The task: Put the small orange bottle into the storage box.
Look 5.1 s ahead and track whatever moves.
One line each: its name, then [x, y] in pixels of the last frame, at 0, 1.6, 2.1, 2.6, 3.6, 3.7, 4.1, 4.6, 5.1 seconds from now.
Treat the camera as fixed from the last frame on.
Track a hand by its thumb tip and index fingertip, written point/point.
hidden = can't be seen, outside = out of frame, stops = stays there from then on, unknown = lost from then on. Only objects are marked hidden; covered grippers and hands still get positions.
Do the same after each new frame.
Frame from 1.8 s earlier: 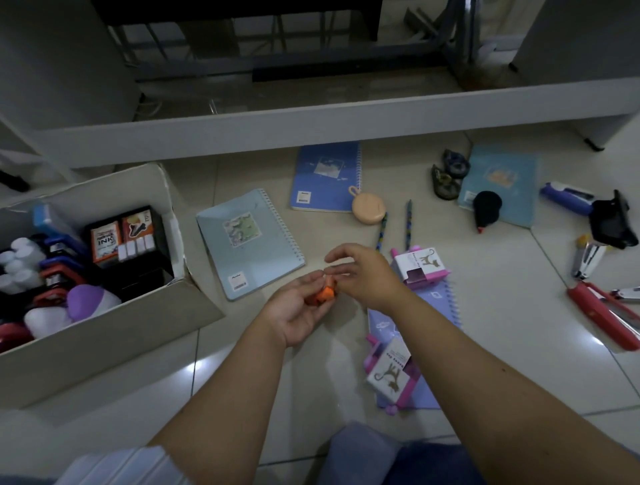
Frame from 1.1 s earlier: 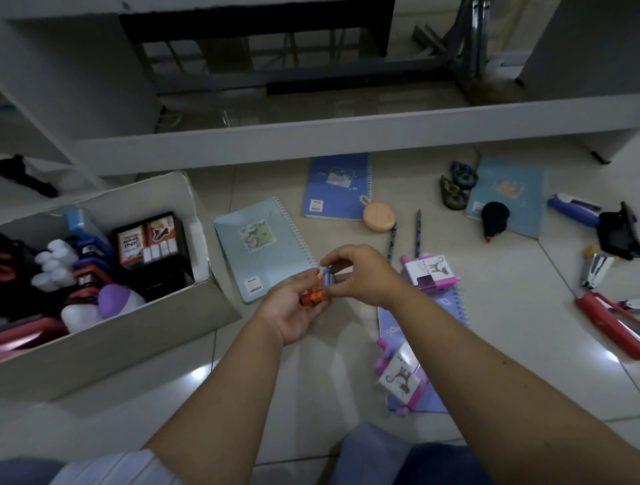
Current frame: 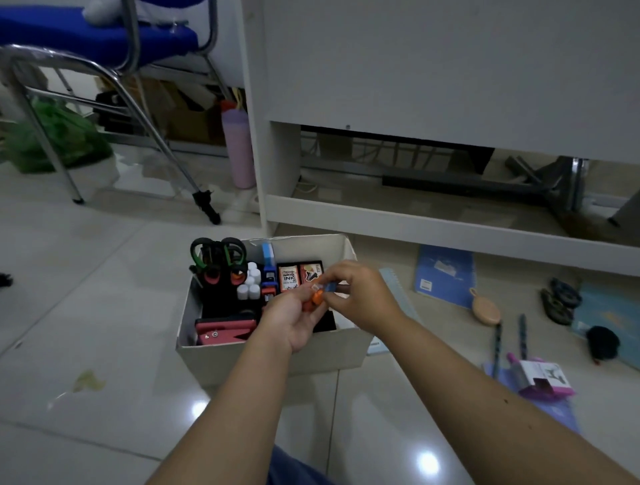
small orange and blue bottles: [318, 296] [286, 275] hidden hidden [296, 284] [295, 283] [293, 285] [291, 287] [296, 288]
left hand: [318, 287]/[327, 284] [284, 279]/[292, 276] [271, 278]/[279, 278] [278, 277]/[293, 282] [294, 311]/[285, 292] [293, 311]/[284, 299] [289, 319]/[283, 296] [290, 317]/[283, 301] [289, 315]/[287, 285]
right hand: [322, 290]/[316, 282] [289, 284]/[291, 279] [285, 289]/[290, 286] [284, 293]/[293, 292] [302, 283]/[297, 277] [300, 281]/[296, 275] [296, 285]/[295, 279] [296, 284]/[299, 282] [292, 297]/[281, 292]

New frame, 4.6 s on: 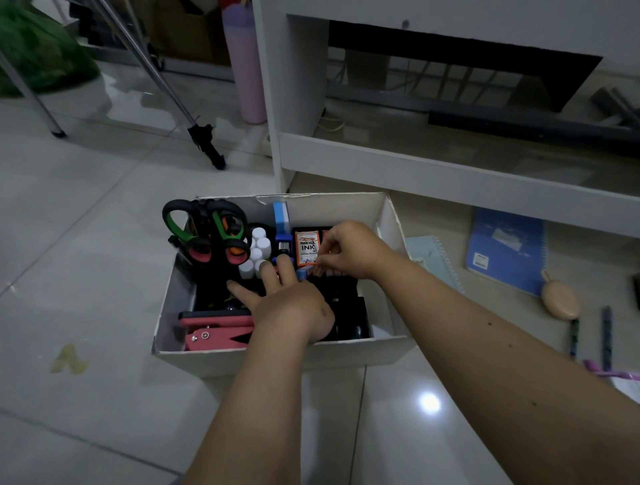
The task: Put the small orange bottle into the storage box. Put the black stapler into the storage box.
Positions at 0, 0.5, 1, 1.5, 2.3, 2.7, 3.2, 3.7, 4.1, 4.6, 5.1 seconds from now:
small orange and blue bottles: [310, 268] [317, 269] [312, 267] [311, 270] [311, 274] [315, 271] [333, 281] [358, 294] hidden hidden hidden
left hand: [308, 306]/[300, 280] [307, 303]/[305, 259] [305, 304]/[297, 268] [303, 305]/[295, 272] [303, 307]/[298, 283] [303, 304]/[298, 278] [365, 288]/[357, 268] [638, 390]/[634, 360] outside outside outside
right hand: [317, 258]/[320, 255] [310, 275]/[296, 267] [312, 270]/[313, 258] [316, 267]/[313, 262] [330, 275]/[303, 257] [329, 280]/[315, 266] [433, 265]/[410, 252] [622, 372]/[593, 355] outside outside outside

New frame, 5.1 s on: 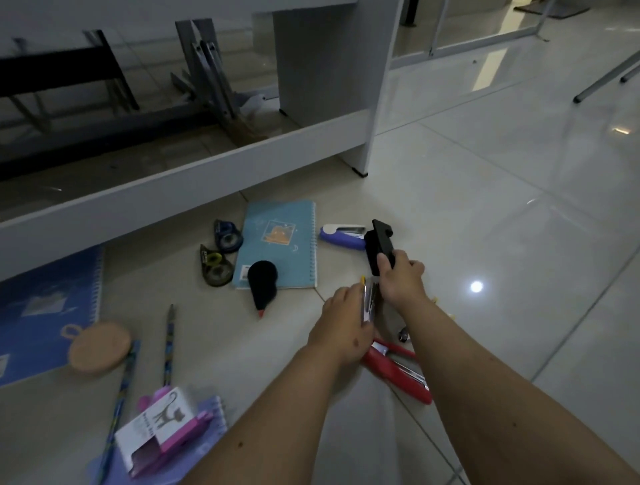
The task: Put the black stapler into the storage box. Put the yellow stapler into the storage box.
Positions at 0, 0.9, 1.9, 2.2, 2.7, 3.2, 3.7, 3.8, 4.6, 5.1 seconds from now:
black stapler: [380, 247] [47, 387] hidden hidden hidden hidden hidden hidden outside outside
left hand: [368, 317]/[365, 281] [74, 418]/[26, 310] outside outside unknown
right hand: [378, 255]/[389, 254] [13, 438]/[68, 287] unknown

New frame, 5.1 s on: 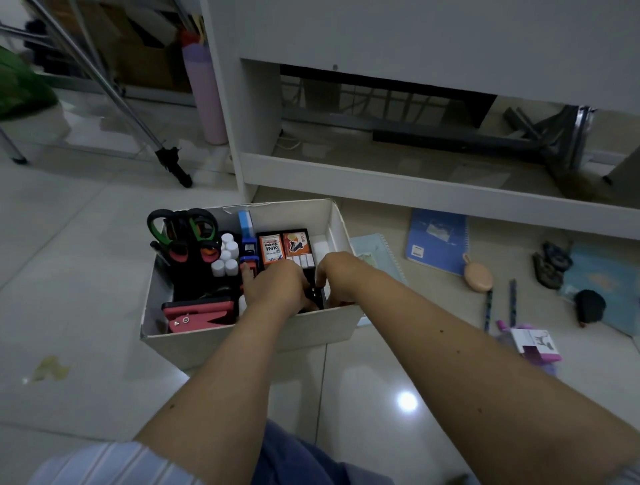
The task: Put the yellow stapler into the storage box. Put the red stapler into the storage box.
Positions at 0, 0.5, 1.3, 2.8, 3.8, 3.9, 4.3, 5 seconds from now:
yellow and silver stapler: hidden hidden outside [638, 313] [329, 256] [325, 257] [315, 269] [310, 276]
left hand: [315, 298]/[307, 290] [349, 270]/[347, 252] outside [625, 318]/[619, 306] [293, 288]/[306, 269] [292, 289]/[308, 273] [299, 281]/[306, 281] [306, 268]/[293, 279]
right hand: [325, 297]/[321, 280] [356, 278]/[351, 263] outside [610, 335]/[612, 295] [321, 271]/[318, 238] [316, 273]/[314, 241] [302, 276]/[332, 264] [326, 268]/[330, 260]

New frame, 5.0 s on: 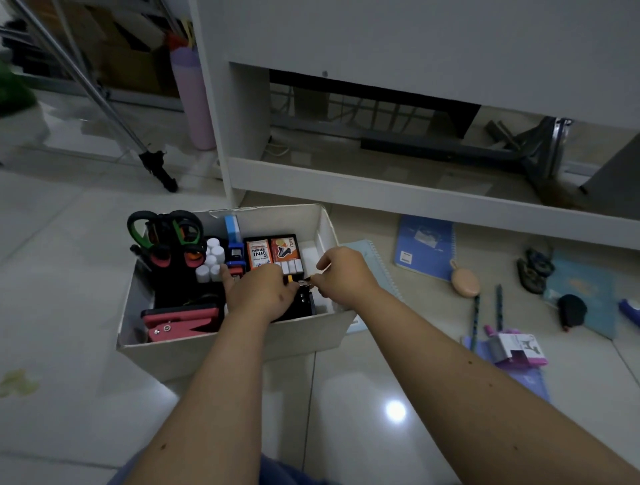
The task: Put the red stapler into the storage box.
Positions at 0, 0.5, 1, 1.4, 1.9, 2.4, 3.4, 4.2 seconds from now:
red stapler: outside outside outside outside outside [574, 335] [291, 291] [285, 301]
left hand: [294, 273]/[281, 285] [400, 278]/[390, 265] [620, 412]/[606, 370] outside outside [579, 355]/[582, 323] [257, 302]/[278, 267] [268, 302]/[279, 290]
right hand: [315, 273]/[319, 265] [409, 288]/[407, 279] [626, 399]/[630, 386] outside outside [574, 341]/[588, 320] [279, 312]/[274, 271] [286, 308]/[278, 308]

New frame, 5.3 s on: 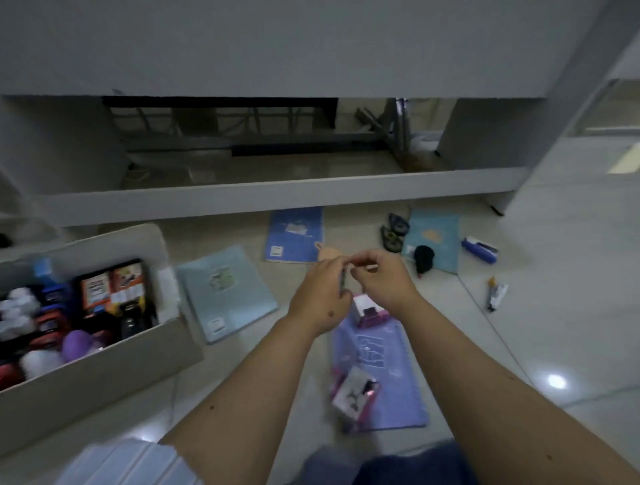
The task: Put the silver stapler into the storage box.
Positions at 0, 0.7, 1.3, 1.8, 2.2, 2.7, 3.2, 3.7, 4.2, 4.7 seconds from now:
silver stapler with yellow tips: [495, 294] [500, 291] [453, 293] [340, 269] [143, 280] [92, 287] [92, 302] [89, 308] [109, 307] [118, 314]
left hand: [347, 288]/[352, 257] [477, 321]/[470, 291] [447, 316]/[445, 287] [338, 283]/[344, 279] [109, 315]/[118, 295] [86, 336]/[104, 329] [78, 329]/[98, 337] [75, 328]/[71, 305] [83, 325]/[88, 308] [85, 327]/[92, 320]
right hand: [351, 268]/[346, 264] [474, 301]/[489, 291] [449, 302]/[467, 277] [333, 269]/[337, 243] [136, 284]/[140, 247] [76, 301]/[88, 266] [76, 316]/[89, 291] [93, 317]/[82, 304] [100, 318]/[98, 307] [111, 319]/[111, 316]

